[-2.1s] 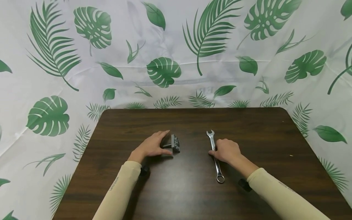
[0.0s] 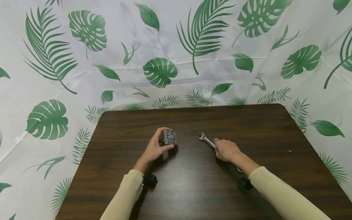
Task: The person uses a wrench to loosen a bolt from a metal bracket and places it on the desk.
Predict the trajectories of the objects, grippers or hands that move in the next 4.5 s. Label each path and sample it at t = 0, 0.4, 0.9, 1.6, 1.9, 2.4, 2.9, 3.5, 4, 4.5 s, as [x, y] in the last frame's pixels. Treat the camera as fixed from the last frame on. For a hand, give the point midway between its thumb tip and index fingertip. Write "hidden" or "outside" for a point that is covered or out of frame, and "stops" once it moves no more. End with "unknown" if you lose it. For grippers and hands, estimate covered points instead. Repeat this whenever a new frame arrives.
silver combination wrench: [219, 150] [217, 149] [206, 143] [196, 148] [193, 152] [190, 154] [190, 151] [198, 140] [200, 128] [200, 122]
square metal bracket with bolt: [170, 137] [168, 134] [168, 127] [168, 124] [167, 123] [168, 123] [170, 124] [170, 125] [173, 127] [173, 126]
left hand: [173, 137] [171, 134] [171, 128] [171, 125] [171, 124] [172, 122] [174, 123] [174, 125] stops
right hand: [218, 149] [214, 147] [201, 140] [190, 144] [186, 146] [182, 146] [182, 143] [188, 137] [190, 129] [191, 125]

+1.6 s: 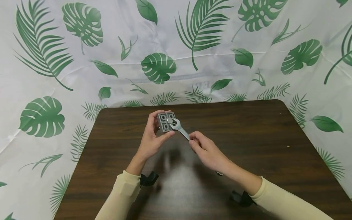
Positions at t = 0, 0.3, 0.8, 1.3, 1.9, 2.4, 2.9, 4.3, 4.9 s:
silver combination wrench: [195, 145] [193, 149] [189, 152] [189, 149] [198, 137] [199, 125] [200, 119] [192, 150] [194, 144]
right hand: [190, 141] [186, 143] [181, 143] [181, 140] [188, 134] [190, 126] [191, 122] [184, 138] [186, 134]

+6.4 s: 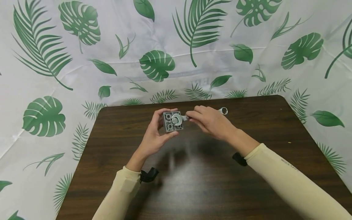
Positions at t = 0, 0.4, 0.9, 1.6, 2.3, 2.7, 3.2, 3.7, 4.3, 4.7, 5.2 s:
silver combination wrench: [199, 116] [201, 111] [205, 112] [201, 131] [194, 146] [187, 154] [187, 148] [195, 134] [200, 117] [199, 109] [202, 109]
right hand: [190, 119] [193, 117] [196, 116] [192, 126] [184, 131] [180, 136] [181, 133] [186, 125] [189, 116] [190, 113] [193, 112]

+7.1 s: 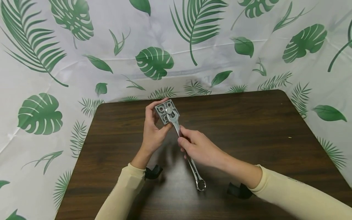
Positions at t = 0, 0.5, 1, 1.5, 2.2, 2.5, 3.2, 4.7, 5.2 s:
silver combination wrench: [186, 149] [180, 148] [187, 141] [196, 126] [197, 107] [197, 100] [202, 96] [192, 139] [189, 142]
square metal bracket with bolt: [167, 112] [168, 112] [166, 113] [168, 114] [172, 117] [172, 118] [171, 118] [164, 111] [166, 111]
left hand: [170, 111] [170, 112] [170, 112] [171, 114] [174, 118] [176, 119] [174, 119] [168, 111] [170, 112]
right hand: [178, 132] [174, 132] [178, 128] [186, 119] [191, 110] [189, 105] [194, 100] [182, 125] [179, 124]

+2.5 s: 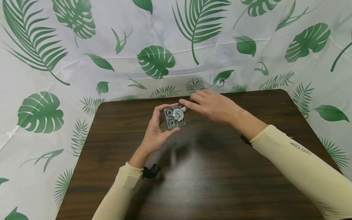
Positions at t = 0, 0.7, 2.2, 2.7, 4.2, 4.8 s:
silver combination wrench: [199, 99] [204, 95] [194, 139] [191, 141] [199, 105] [196, 92]
square metal bracket with bolt: [174, 117] [173, 117] [166, 110] [168, 111] [171, 114] [172, 116]
left hand: [177, 118] [176, 118] [170, 110] [172, 111] [174, 115] [175, 116]
right hand: [191, 104] [196, 99] [184, 124] [181, 124] [191, 109] [188, 101]

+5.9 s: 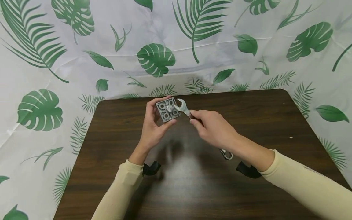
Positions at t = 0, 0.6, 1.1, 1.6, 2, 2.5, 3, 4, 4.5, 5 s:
silver combination wrench: [202, 128] [191, 144] [187, 142] [198, 127] [201, 116] [198, 102] [195, 94] [206, 118] [196, 137] [189, 144]
square metal bracket with bolt: [168, 109] [167, 109] [167, 109] [167, 110] [169, 110] [171, 113] [174, 116] [167, 110] stops
left hand: [170, 110] [171, 109] [170, 109] [171, 110] [172, 111] [174, 113] [177, 116] [170, 110] stops
right hand: [190, 117] [180, 130] [177, 130] [184, 122] [189, 113] [190, 106] [187, 101] [193, 111] [183, 123] [177, 131]

